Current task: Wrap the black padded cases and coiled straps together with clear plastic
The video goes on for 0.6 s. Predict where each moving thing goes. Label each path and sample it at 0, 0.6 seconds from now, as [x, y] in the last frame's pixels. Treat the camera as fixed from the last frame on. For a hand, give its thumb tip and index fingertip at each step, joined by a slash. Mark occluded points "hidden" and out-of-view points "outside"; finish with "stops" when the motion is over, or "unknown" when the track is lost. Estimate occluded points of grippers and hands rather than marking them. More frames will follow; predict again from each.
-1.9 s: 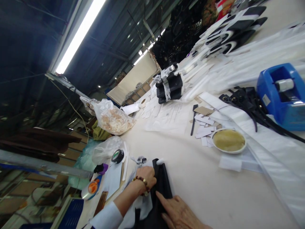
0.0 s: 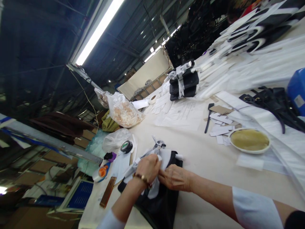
left hand: [159, 165]/[158, 169] [144, 200]/[146, 192]

